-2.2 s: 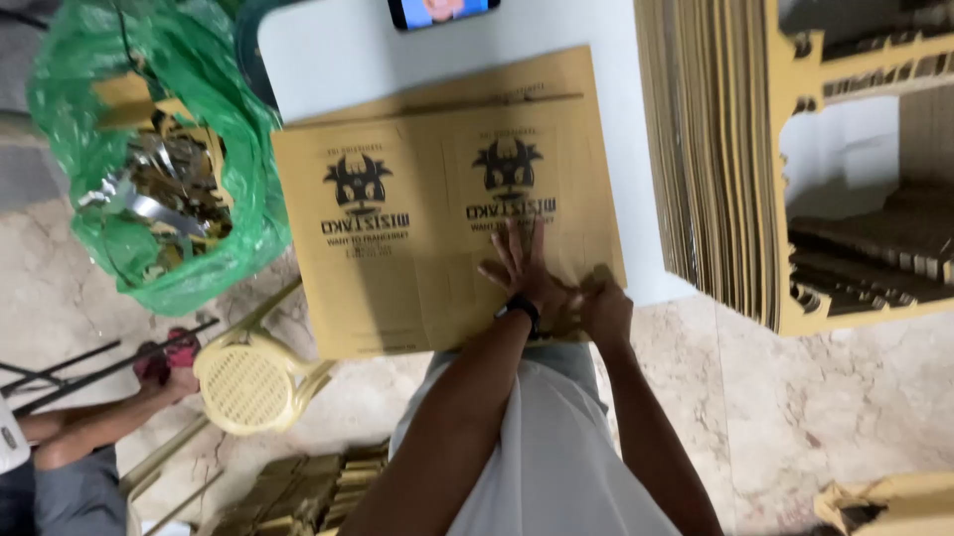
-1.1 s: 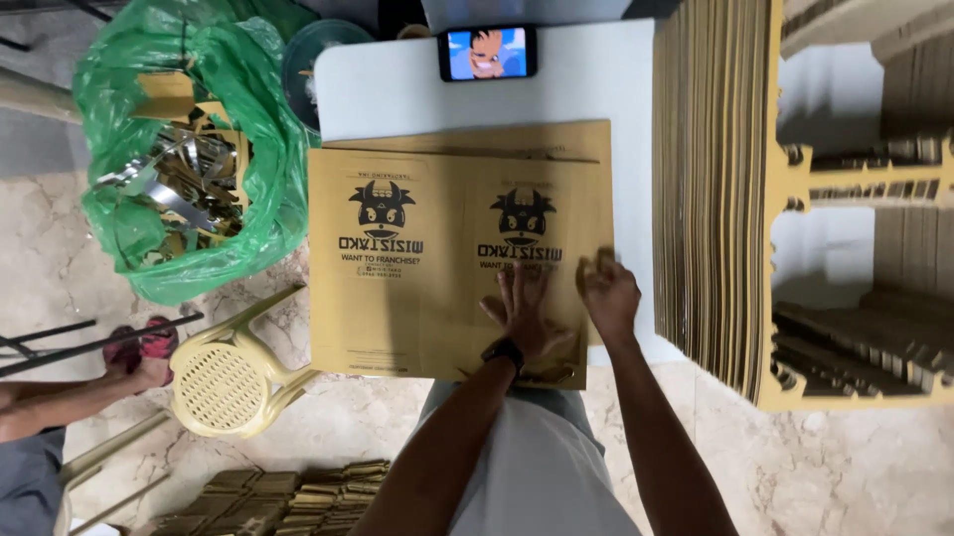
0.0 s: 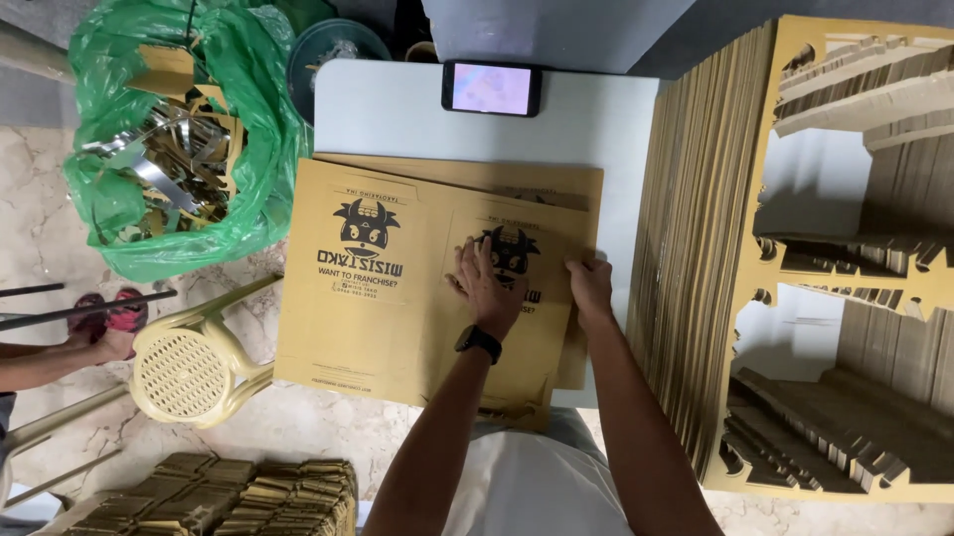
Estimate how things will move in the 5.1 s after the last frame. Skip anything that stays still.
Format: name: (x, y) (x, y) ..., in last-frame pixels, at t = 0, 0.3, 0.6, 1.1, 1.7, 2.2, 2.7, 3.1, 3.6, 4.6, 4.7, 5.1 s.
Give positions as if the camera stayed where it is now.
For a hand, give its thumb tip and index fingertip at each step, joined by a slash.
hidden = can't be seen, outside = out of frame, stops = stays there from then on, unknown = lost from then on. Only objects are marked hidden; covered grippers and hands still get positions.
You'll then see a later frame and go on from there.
left hand: (523, 281)/(488, 237) (538, 249)/(531, 201) (549, 245)/(539, 196) (563, 244)/(543, 197) (559, 252)/(541, 204) (558, 255)/(540, 192) (547, 336)/(543, 259) (544, 282)/(548, 256) (533, 339)/(541, 264) (531, 334)/(520, 277) (537, 334)/(530, 273) (524, 333)/(536, 261)
right hand: (558, 255)/(581, 255) (551, 256)/(577, 257) (555, 256)/(580, 260) (574, 252)/(581, 249) (571, 251)/(579, 246) (556, 219)/(567, 209) (542, 252)/(550, 267) (535, 263)/(556, 246) (545, 268)/(537, 280) (550, 274)/(539, 322) (564, 271)/(550, 318) (559, 262)/(546, 267)

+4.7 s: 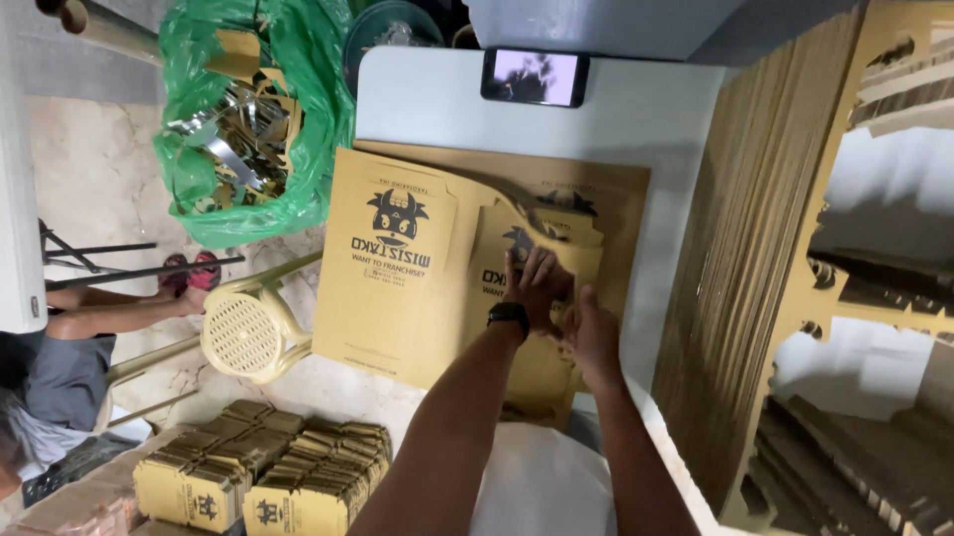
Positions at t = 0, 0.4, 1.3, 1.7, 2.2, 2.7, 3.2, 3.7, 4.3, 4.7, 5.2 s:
printed die-cut cardboard sheets: (459, 289) (453, 284) (447, 290) (448, 291) (424, 289) (426, 284) (427, 251) (414, 272) (409, 288) (410, 293) (426, 273)
printed cardboard box blanks: hidden hidden (511, 303) (511, 303) (513, 300) (517, 292) (523, 288) stops
left hand: (565, 338)/(563, 274) (550, 336)/(568, 264) (499, 223)/(505, 198) (495, 216)/(496, 196) (468, 298)/(464, 280) (471, 254)/(467, 245) (449, 247)/(435, 248) (427, 296)/(426, 288) (438, 289)/(430, 299) (429, 316)/(424, 315) (423, 272)/(417, 268)
right hand: (592, 281)/(572, 329) (587, 271)/(576, 273) (557, 313)/(554, 308) (590, 292)/(621, 292) (509, 257)/(501, 272) (461, 279)/(478, 305) (466, 290)/(489, 292) (495, 312)/(494, 323) (485, 310)/(496, 304) (470, 316)/(477, 324) (450, 311)/(471, 323)

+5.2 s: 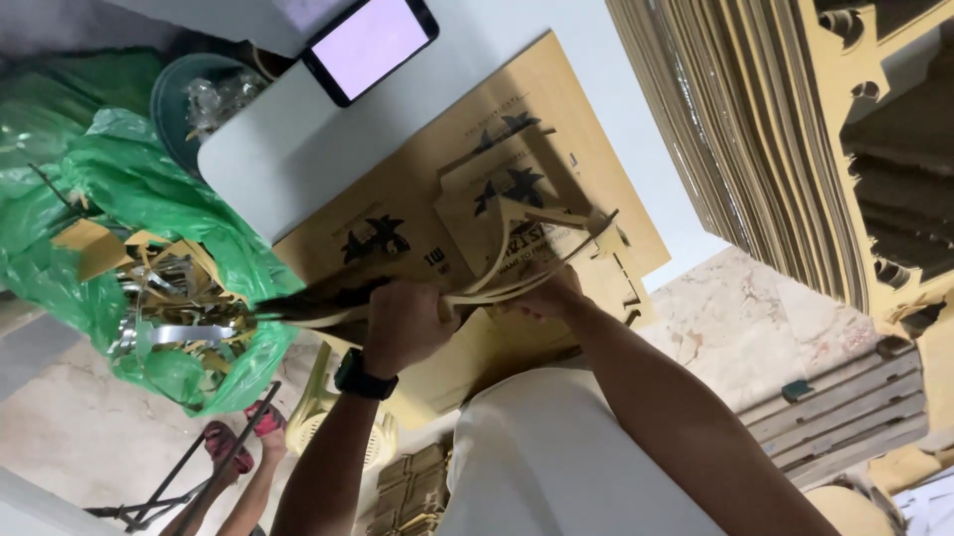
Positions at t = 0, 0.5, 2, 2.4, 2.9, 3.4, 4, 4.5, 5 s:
printed die-cut cardboard sheets: (447, 313) (465, 324) (452, 319) (474, 405) (463, 304) (467, 299) (475, 267) (478, 290) (473, 305)
printed cardboard box blanks: (540, 246) (540, 244) (536, 257) (545, 262) (538, 259) (536, 266) (543, 265) (541, 273) (541, 258)
left hand: (444, 314)/(436, 314) (464, 320)/(462, 319) (436, 282)/(435, 303) (482, 395)/(483, 414) (441, 230)/(431, 224) (486, 337)/(483, 351) (523, 362)/(515, 360) (494, 383)/(492, 368) (505, 389)/(496, 384)
right hand: (491, 315)/(515, 308) (497, 286)/(519, 282) (496, 307)/(522, 317) (515, 332)/(532, 345) (506, 345)/(531, 351) (500, 342)/(523, 344) (526, 362)/(548, 341) (518, 370)/(534, 343) (521, 356)/(541, 337)

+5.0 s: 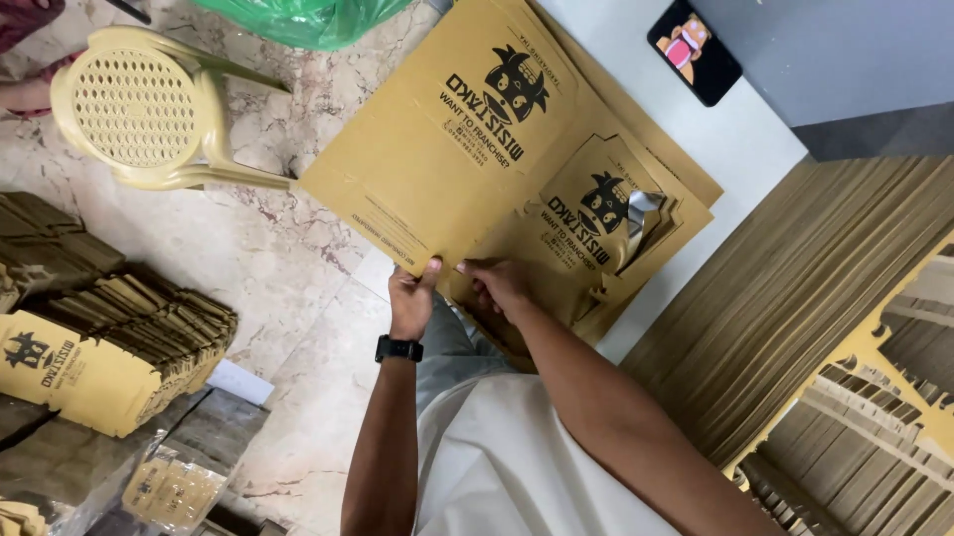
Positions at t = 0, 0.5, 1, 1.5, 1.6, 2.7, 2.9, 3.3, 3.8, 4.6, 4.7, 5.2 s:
printed die-cut cardboard sheets: (514, 194) (526, 186) (531, 187) (527, 183) (524, 181) (530, 184) (537, 186) (536, 197) (538, 193) (518, 186) (525, 187) (517, 188)
left hand: (440, 255)/(436, 245) (464, 283)/(428, 273) (463, 284)/(435, 282) (437, 264)/(434, 269) (434, 243)/(427, 263) (426, 247)/(411, 297) (477, 290)/(471, 286) (562, 354)/(615, 297) (537, 340)/(592, 299) (534, 330)/(595, 284) (537, 331)/(598, 283) (523, 317)/(586, 282)
right hand: (459, 265)/(473, 282) (461, 266)/(476, 294) (454, 279)/(485, 303) (454, 283)/(477, 306) (467, 287)/(482, 308) (549, 313)/(545, 335) (552, 372)/(532, 385) (537, 351)/(518, 352) (534, 345)/(511, 361) (522, 339)/(514, 351) (525, 353)/(531, 342) (556, 337)/(556, 357)

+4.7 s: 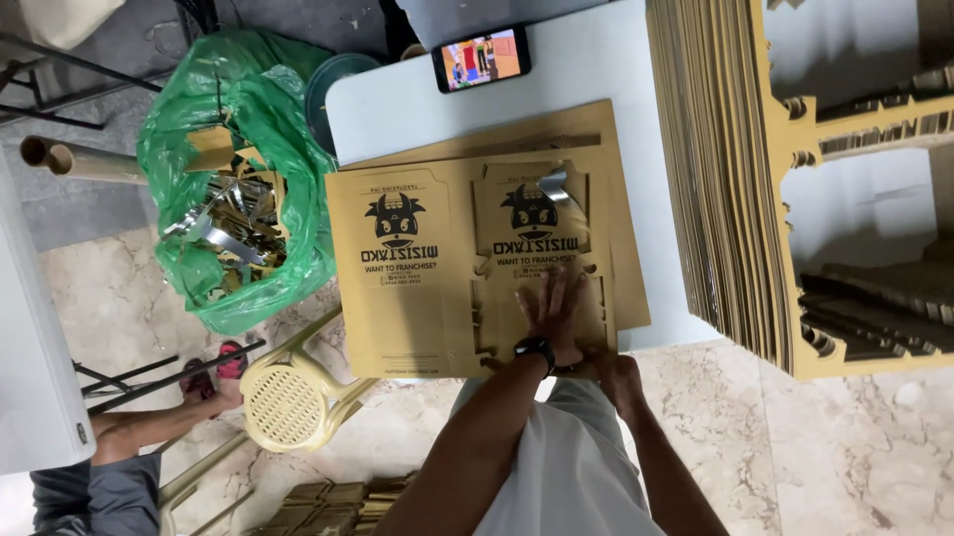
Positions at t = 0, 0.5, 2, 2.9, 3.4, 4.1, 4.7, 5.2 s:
left hand: (575, 354)/(583, 278) (566, 346)/(581, 280) (592, 328)/(556, 267) (595, 327)/(555, 263) (597, 332)/(555, 263) (590, 330)/(555, 260) (594, 326)/(554, 259) (585, 323)/(552, 261)
right hand: (597, 368)/(591, 357) (599, 342)/(624, 348) (587, 320)/(608, 320) (578, 333)/(609, 302) (595, 343)/(616, 338) (589, 344)/(606, 355) (595, 343)/(603, 357) (593, 353)/(606, 359)

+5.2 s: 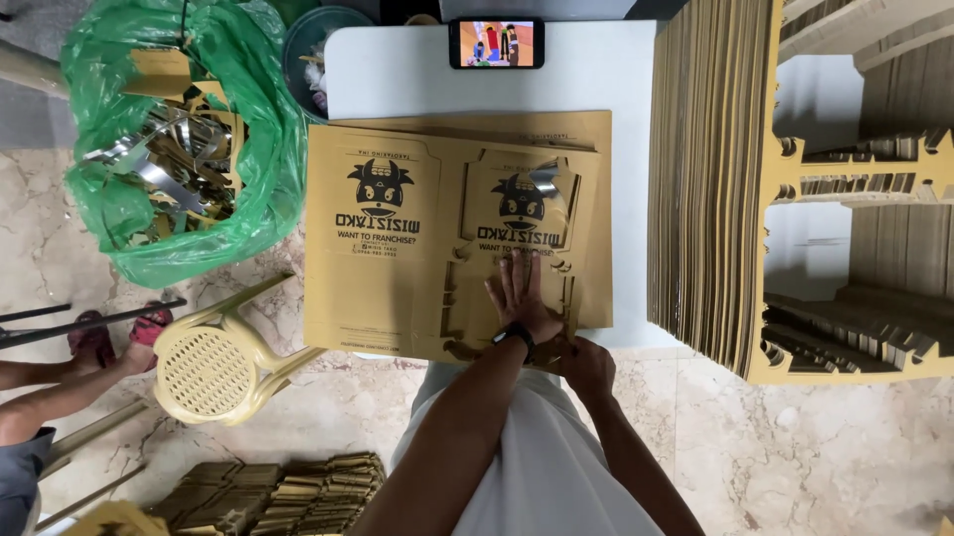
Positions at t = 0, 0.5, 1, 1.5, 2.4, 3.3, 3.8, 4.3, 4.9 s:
printed die-cut cardboard sheets: (447, 250) (450, 248) (447, 255) (446, 257) (465, 290) (453, 258) (452, 256) (453, 237) (471, 224)
printed cardboard box blanks: (513, 253) (519, 256) (518, 256) (518, 262) (543, 277) (650, 507) (942, 467) outside hidden
left hand: (557, 318)/(534, 254) (556, 322)/(540, 258) (560, 358)/(570, 338) (548, 375)/(533, 375) (503, 384)/(466, 397) (533, 383)/(495, 384) (553, 368)/(533, 374) (531, 361)/(525, 350) (544, 339)/(543, 332)
right hand: (556, 349)/(566, 355) (556, 338)/(567, 359) (552, 337)/(563, 367) (611, 348)/(577, 368) (581, 344)/(600, 344) outside unknown

